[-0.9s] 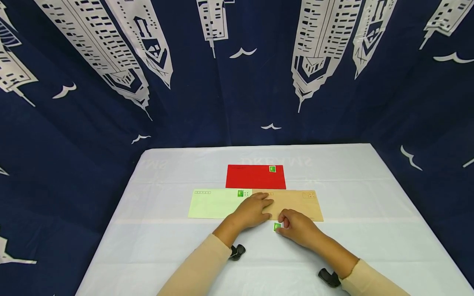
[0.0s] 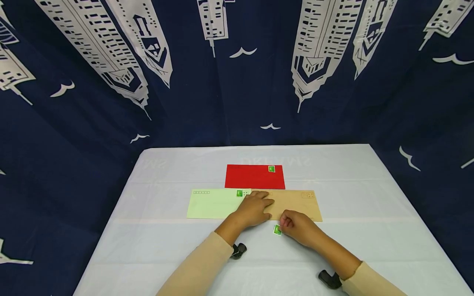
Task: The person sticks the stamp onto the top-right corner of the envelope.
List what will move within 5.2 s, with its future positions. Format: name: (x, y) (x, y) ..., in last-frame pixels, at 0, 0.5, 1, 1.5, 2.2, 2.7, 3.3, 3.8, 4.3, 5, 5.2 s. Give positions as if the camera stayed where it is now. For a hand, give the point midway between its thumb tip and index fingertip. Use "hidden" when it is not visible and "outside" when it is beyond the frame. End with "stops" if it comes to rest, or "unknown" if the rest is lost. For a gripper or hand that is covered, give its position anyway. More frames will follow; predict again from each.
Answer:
green postage stamp: (278, 230) (283, 227) (294, 220) (298, 212) (304, 202) (304, 200) (304, 200) (304, 197) stops
right hand: (286, 227) (292, 225) (299, 217) (305, 209) (312, 198) (312, 196) (313, 197) (313, 193) stops

